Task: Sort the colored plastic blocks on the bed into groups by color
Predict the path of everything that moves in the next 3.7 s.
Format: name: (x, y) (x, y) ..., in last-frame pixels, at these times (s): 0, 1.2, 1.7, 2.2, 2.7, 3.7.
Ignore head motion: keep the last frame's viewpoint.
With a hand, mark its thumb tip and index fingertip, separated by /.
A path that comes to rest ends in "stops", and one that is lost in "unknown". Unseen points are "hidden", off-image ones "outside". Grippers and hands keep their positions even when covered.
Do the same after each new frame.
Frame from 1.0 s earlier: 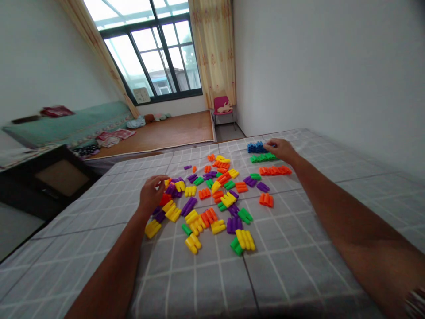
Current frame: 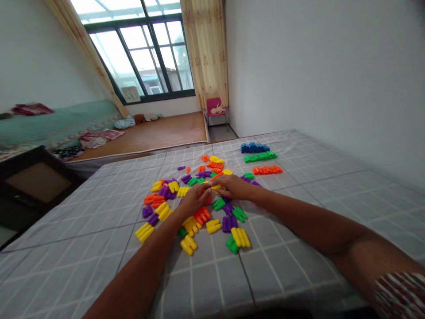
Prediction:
yellow plastic block: (216, 188) (297, 164) (289, 168) stops
yellow plastic block: hidden hidden hidden (190, 184) (178, 187) (292, 158)
left hand: (210, 191)/(213, 188) (210, 194)/(214, 193) (204, 193)/(207, 193) (165, 176)/(171, 176) (179, 188)/(182, 182) (177, 180)/(179, 178)
right hand: (217, 192)/(211, 188) (290, 168)/(292, 165) (283, 153)/(282, 149) (201, 189)/(194, 187) (193, 187)/(188, 182) (291, 156)/(291, 158)

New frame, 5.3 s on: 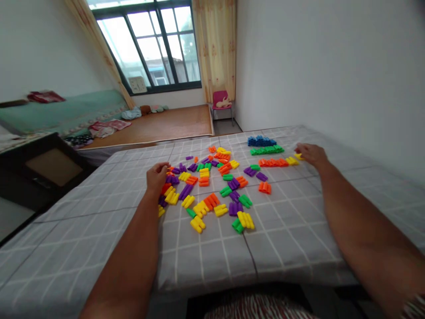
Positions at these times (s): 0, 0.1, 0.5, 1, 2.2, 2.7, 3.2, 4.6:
yellow plastic block: (292, 161) (292, 161) (292, 161) (292, 161) (296, 155) (296, 156) (296, 156) (301, 154)
yellow plastic block: (298, 156) (298, 156) (297, 156) (302, 155) (302, 156) (306, 157) (311, 164) hidden

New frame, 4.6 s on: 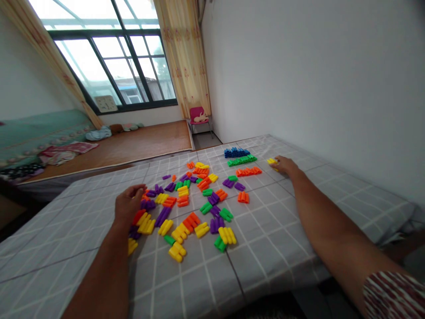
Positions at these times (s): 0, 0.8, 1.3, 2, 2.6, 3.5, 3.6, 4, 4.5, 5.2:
yellow plastic block: (200, 165) (200, 165) (200, 165) (200, 165) (192, 169) (275, 160) stops
orange plastic block: (205, 183) (205, 183) (205, 183) (205, 183) (205, 183) (205, 183) (205, 183) (205, 183) (203, 186) (211, 176)
left hand: (144, 190)/(146, 186) (137, 205)/(136, 200) (153, 201)/(159, 197) (153, 201)/(159, 197) (169, 200)/(172, 194) (172, 201)/(174, 193) (172, 201)/(174, 193) (166, 199)/(170, 191) (166, 199)/(170, 192) (179, 188)/(183, 184)
right hand: (274, 162)/(276, 159) (264, 156)/(260, 149) (209, 167)/(206, 165) (203, 167)/(197, 168) (193, 175)/(189, 170) (277, 162)/(272, 157) (277, 162)/(271, 157) (245, 159)/(240, 157) (205, 190)/(201, 185) (214, 177)/(215, 177)

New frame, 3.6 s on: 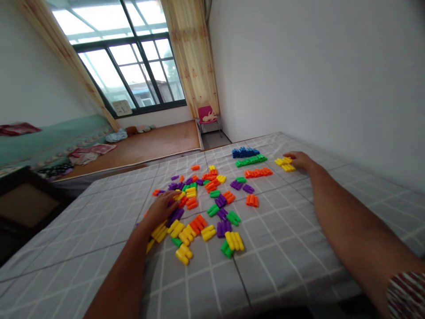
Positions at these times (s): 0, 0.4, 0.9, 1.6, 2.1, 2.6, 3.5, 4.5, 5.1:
orange plastic block: (212, 185) (212, 185) (210, 187) (218, 177) (239, 156) (248, 170) hidden hidden hidden
orange plastic block: hidden hidden hidden (200, 185) (200, 185) (200, 185) (200, 185) (196, 192) (219, 174)
left hand: (179, 202)/(181, 194) (174, 200)/(177, 192) (173, 199)/(177, 193) (185, 190)/(189, 186) (183, 194)/(188, 189) (184, 197)/(190, 194) (171, 196)/(177, 192) (177, 200)/(177, 191) (175, 199)/(175, 190)
right hand: (289, 162)/(282, 157) (253, 160)/(248, 158) (212, 191)/(208, 186) (220, 179)/(222, 178) (240, 158)/(239, 159) (249, 170)/(245, 169) unknown

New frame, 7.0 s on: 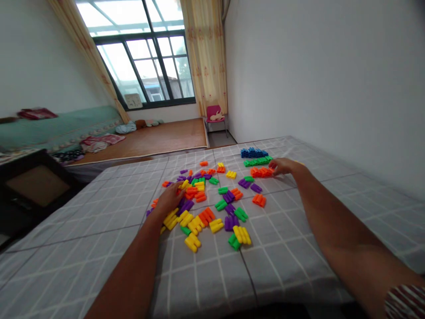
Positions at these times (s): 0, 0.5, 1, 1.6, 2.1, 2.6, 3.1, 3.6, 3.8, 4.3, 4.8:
orange plastic block: (212, 172) (212, 172) (213, 175) (219, 169) (274, 165) (272, 169) stops
small orange plastic block: hidden hidden hidden hidden hidden hidden hidden (201, 179) (214, 191) stops
orange plastic block: (201, 197) (201, 197) (201, 197) (201, 197) (201, 197) (201, 197) (201, 197) (201, 197) (201, 197) (201, 198) (216, 179)
left hand: (185, 190)/(185, 182) (180, 191)/(179, 189) (180, 191)/(179, 190) (179, 190)/(179, 190) (179, 189)/(178, 189) (179, 189)/(178, 189) (179, 191)/(178, 186) (180, 192)/(180, 183) (180, 191)/(180, 183) (175, 192)/(180, 186) (174, 190)/(180, 186)
right hand: (275, 176)/(270, 169) (216, 184)/(211, 184) (218, 176)/(216, 174) (223, 173)/(216, 166) (278, 170)/(269, 163) (278, 170)/(266, 164) (220, 185)/(212, 184) (206, 185)/(199, 181) (219, 185)/(209, 186) (209, 192)/(204, 190) (217, 185)/(215, 176)

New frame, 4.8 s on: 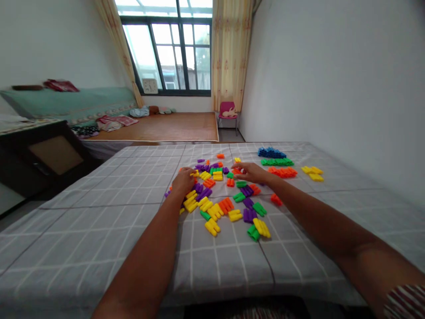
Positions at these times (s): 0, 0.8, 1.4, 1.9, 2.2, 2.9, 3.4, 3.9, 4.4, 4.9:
orange plastic block: (236, 171) (302, 169) (300, 173) stops
orange plastic block: hidden hidden hidden hidden (177, 190) (175, 187) (249, 155) (301, 167) (299, 169) (303, 169)
left hand: (191, 176)/(196, 173) (191, 176)/(194, 172) (193, 176)/(196, 173) (190, 176)/(195, 172) (176, 168)/(182, 160) (164, 174)/(163, 167) (170, 173)/(172, 169) (173, 174)/(175, 170) (174, 174)/(176, 170) (176, 175)/(180, 171)
right hand: (236, 177)/(233, 169) (299, 176)/(295, 172) (301, 171)/(296, 165) (230, 180)/(224, 177) (210, 183)/(203, 182) (178, 194)/(174, 184) (247, 161)/(248, 154) (300, 172)/(296, 164) (300, 172)/(295, 163) (241, 213)/(228, 204)

